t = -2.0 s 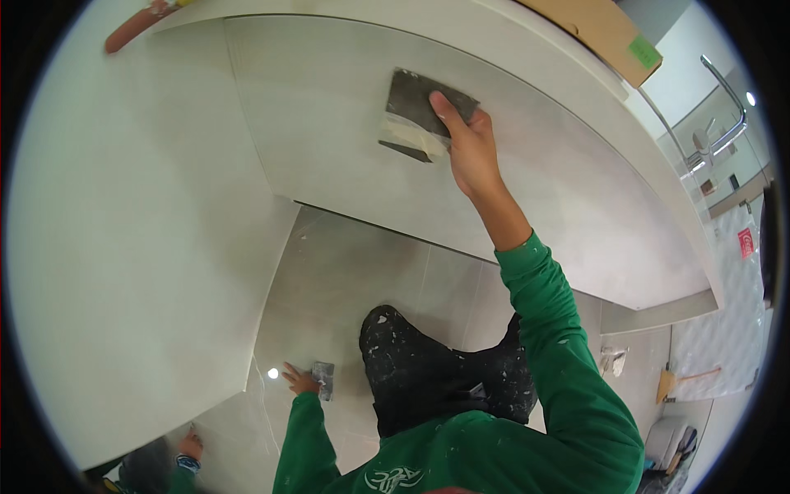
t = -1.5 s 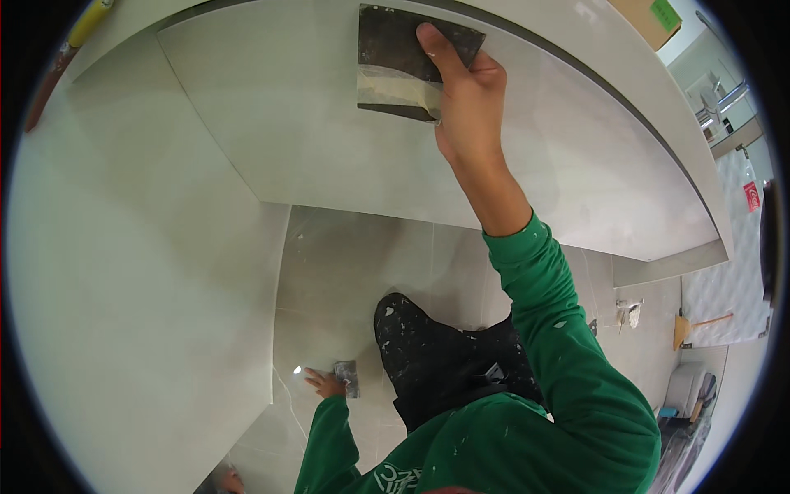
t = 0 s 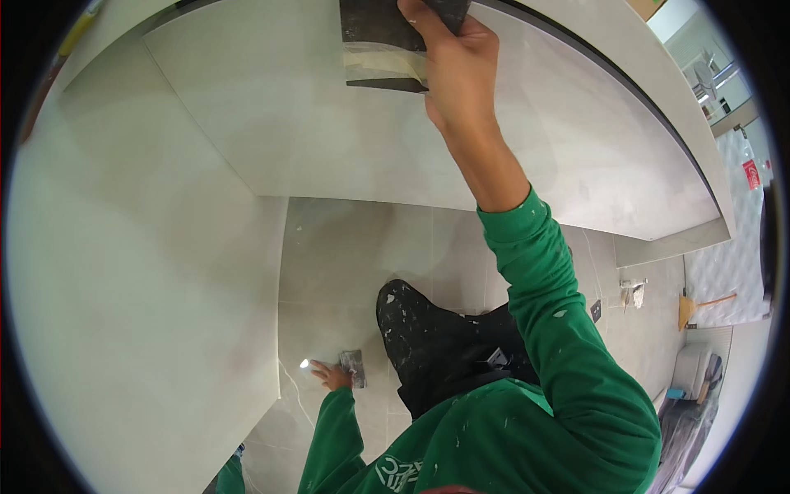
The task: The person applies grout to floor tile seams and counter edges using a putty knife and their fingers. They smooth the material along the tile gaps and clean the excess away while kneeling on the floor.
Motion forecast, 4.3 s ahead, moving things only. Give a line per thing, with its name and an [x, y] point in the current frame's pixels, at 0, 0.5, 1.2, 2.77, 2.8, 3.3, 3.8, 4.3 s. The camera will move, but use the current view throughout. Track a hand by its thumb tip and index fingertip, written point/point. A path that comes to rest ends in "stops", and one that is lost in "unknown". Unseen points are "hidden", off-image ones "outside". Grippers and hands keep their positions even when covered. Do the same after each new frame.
putty knife with taped grip: [390, 37] [356, 71] [243, 46] [244, 47] [244, 53] [276, 201] [205, 83] [166, 85]
right hand: outside/[395, 1] [368, 30]/[366, 38] [249, 8]/[250, 25] [245, 10]/[247, 20] [247, 17]/[249, 28] [281, 196]/[270, 178] [203, 79]/[211, 60] [163, 80]/[164, 61]

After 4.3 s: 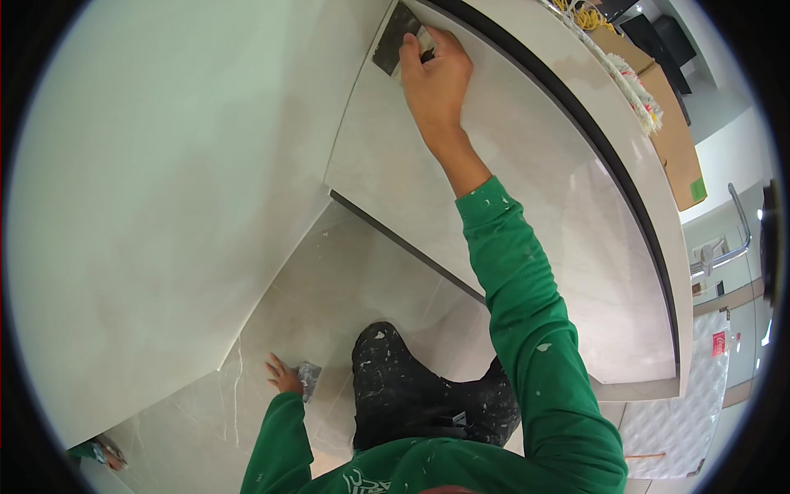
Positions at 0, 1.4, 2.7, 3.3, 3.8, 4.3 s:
putty knife with taped grip: [402, 43] [393, 42] [481, 351] [476, 354] stops
flat metal scraper blade: [309, 379] [309, 379] [310, 336] [383, 48] [417, 11] [348, 154]
left hand: [295, 375]/[296, 372] [290, 374]/[288, 369] [303, 339]/[297, 333] [362, 92]/[355, 49] [387, 44]/[388, 5] [347, 176]/[338, 147]
right hand: [408, 38]/[416, 26] [403, 39]/[412, 26] [490, 348]/[488, 345] stops

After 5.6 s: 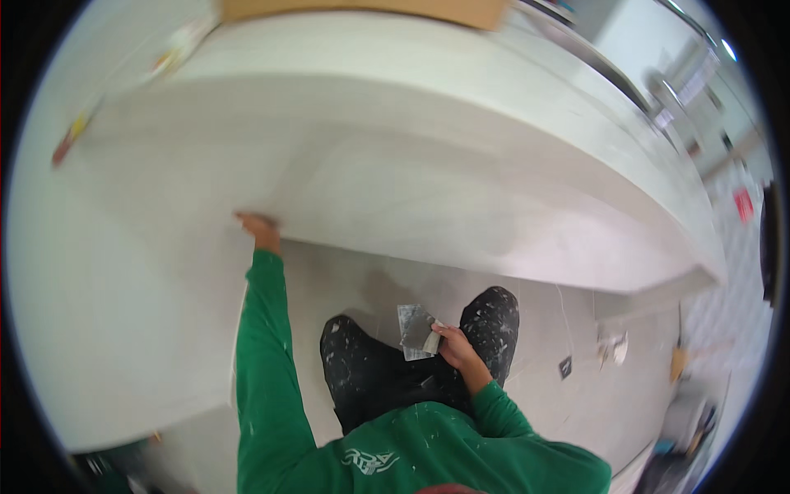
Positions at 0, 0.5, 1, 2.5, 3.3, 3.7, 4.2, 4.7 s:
putty knife with taped grip: [425, 333] [405, 325] [390, 319] [410, 327] [420, 326] [411, 325] [523, 358] [534, 431]
flat metal scraper blade: [410, 331] [395, 314] [384, 319] [401, 332] [410, 330] [400, 329] [511, 358] [537, 423]
left hand: [233, 213]/[249, 208] [328, 222]/[349, 224] [312, 110]/[245, 114] [249, 118]/[211, 77] [562, 218]/[561, 153] [608, 241]/[624, 202] [620, 189]/[640, 166] [628, 160]/[636, 143]
right hand: [436, 323]/[430, 321] [419, 316]/[412, 313] [407, 314]/[400, 307] [424, 316]/[419, 312] [430, 315]/[428, 315] [422, 315]/[419, 315] [526, 367]/[528, 357] [539, 435]/[538, 431]

